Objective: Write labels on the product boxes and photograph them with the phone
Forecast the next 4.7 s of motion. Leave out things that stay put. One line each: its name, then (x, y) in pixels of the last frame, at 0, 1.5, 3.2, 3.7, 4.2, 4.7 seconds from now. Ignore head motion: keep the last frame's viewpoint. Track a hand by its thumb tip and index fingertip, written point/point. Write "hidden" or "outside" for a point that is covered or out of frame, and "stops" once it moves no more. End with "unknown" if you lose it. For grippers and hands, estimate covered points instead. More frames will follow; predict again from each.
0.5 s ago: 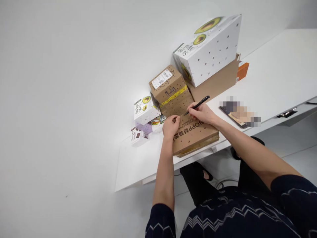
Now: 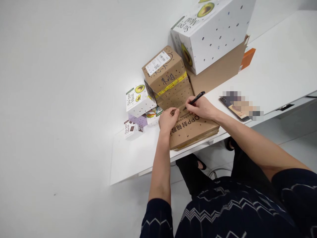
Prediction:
brown BOPP cardboard box: (193, 130) (192, 125) hidden (180, 133) (189, 125) (184, 132)
black pen: (195, 100) (208, 106) stops
smartphone with illustrated case: (239, 107) (242, 106) (193, 130) (205, 123) (238, 106) (239, 107)
right hand: (186, 106)/(187, 108) (220, 107)/(227, 100) (198, 118)/(183, 124) (216, 112)/(195, 115) (231, 108)/(237, 96) (214, 123)/(205, 117)

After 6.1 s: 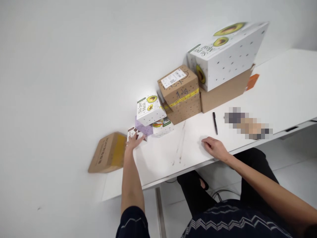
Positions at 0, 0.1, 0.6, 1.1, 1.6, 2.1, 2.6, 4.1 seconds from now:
black pen: (215, 123) (215, 123) (215, 123) (218, 122) (216, 125) (222, 127) (221, 134) (227, 135)
white Super Meal chocolate box: (134, 136) (133, 138) (154, 161) (206, 140) (201, 138) (204, 139) (205, 139) (206, 136)
left hand: (142, 135)/(133, 133) (145, 136)/(136, 133) (162, 163)/(148, 157) (196, 156)/(199, 143) (182, 149)/(181, 144) (183, 150)/(182, 143) (186, 146)/(182, 140) (204, 148)/(189, 139)
right hand: (206, 144)/(201, 144) (205, 144)/(200, 143) (205, 144)/(200, 144) (217, 125)/(216, 121) (216, 127)/(216, 127) (217, 128)/(217, 133) (214, 136)/(212, 139) (218, 131)/(219, 135)

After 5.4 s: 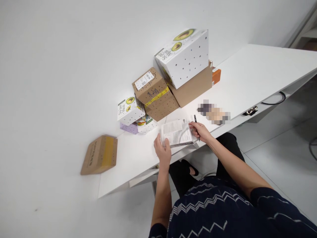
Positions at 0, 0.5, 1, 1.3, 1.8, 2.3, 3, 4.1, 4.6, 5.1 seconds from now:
black pen: (196, 124) (211, 109) (186, 117) (185, 118) (183, 119) (203, 111) (193, 122) stops
smartphone with illustrated case: (214, 113) (214, 113) (214, 113) (214, 113) (214, 113) (214, 113) (211, 112) (182, 143) (182, 140) (188, 134)
white Super Meal chocolate box: (177, 133) (179, 134) (179, 136) (179, 136) (178, 136) (179, 134) (180, 133) hidden hidden (165, 135)
left hand: (168, 141)/(163, 134) (174, 136)/(173, 134) (177, 131)/(178, 128) (177, 131)/(178, 128) (177, 131)/(178, 128) (177, 131)/(178, 128) (178, 133)/(180, 132) unknown
right hand: (190, 123)/(191, 125) (207, 100)/(201, 107) (178, 120)/(180, 120) (178, 121)/(179, 122) (177, 121)/(178, 123) (192, 110)/(191, 114) (203, 116)/(206, 112) (186, 134)/(174, 139) (185, 131)/(174, 134) (193, 126)/(180, 129)

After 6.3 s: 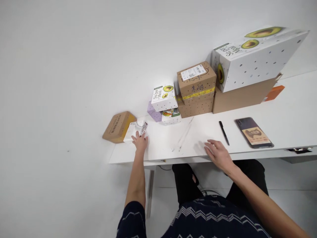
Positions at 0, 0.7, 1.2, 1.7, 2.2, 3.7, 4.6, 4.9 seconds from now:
white Super Meal chocolate box: (136, 131) (140, 122) stops
small purple patterned box: (154, 113) (159, 127) (163, 138) (206, 139) (203, 138) (205, 136) (204, 131) (206, 133)
right hand: (206, 148)/(203, 145) (199, 148)/(195, 148) (200, 146)/(197, 146) (218, 147)/(215, 138) (215, 146)/(211, 138) (216, 135)/(211, 135) (215, 133)/(211, 125) (219, 145)/(213, 131)

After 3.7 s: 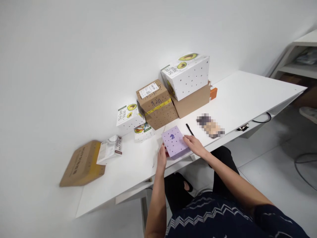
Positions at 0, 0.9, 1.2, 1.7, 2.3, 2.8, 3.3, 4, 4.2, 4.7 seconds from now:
black pen: (190, 130) (190, 130) (190, 130) (190, 130) (190, 130) (190, 131) (204, 123) (177, 118) (172, 119) (167, 123)
small purple patterned box: (175, 142) (171, 138) (175, 140) (174, 139) (173, 136) (173, 136) (174, 136) (176, 137) (174, 136) (173, 138)
right hand: (184, 139)/(181, 139) (181, 137)/(178, 131) (189, 146)/(181, 135) (181, 137)/(180, 135) (186, 143)/(181, 132) (192, 136)/(194, 135) (195, 127)/(198, 128) (172, 124)/(170, 125) (170, 125)/(170, 126) (169, 126)/(170, 128)

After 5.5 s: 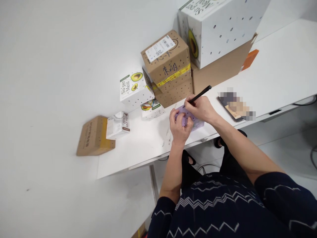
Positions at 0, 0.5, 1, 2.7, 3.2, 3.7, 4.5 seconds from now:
black pen: (199, 96) (216, 99) (218, 113) stops
smartphone with illustrated case: (235, 106) (235, 106) (235, 103) (194, 129) (193, 130) (214, 121) (230, 102)
small purple patterned box: (189, 118) (191, 117) (190, 117) hidden hidden (182, 113) (189, 117)
right hand: (186, 103)/(187, 107) (209, 108)/(210, 109) (220, 108)/(231, 101) (200, 118)/(181, 121) (198, 118)/(179, 121) (224, 111)/(200, 112) (220, 107)/(229, 98)

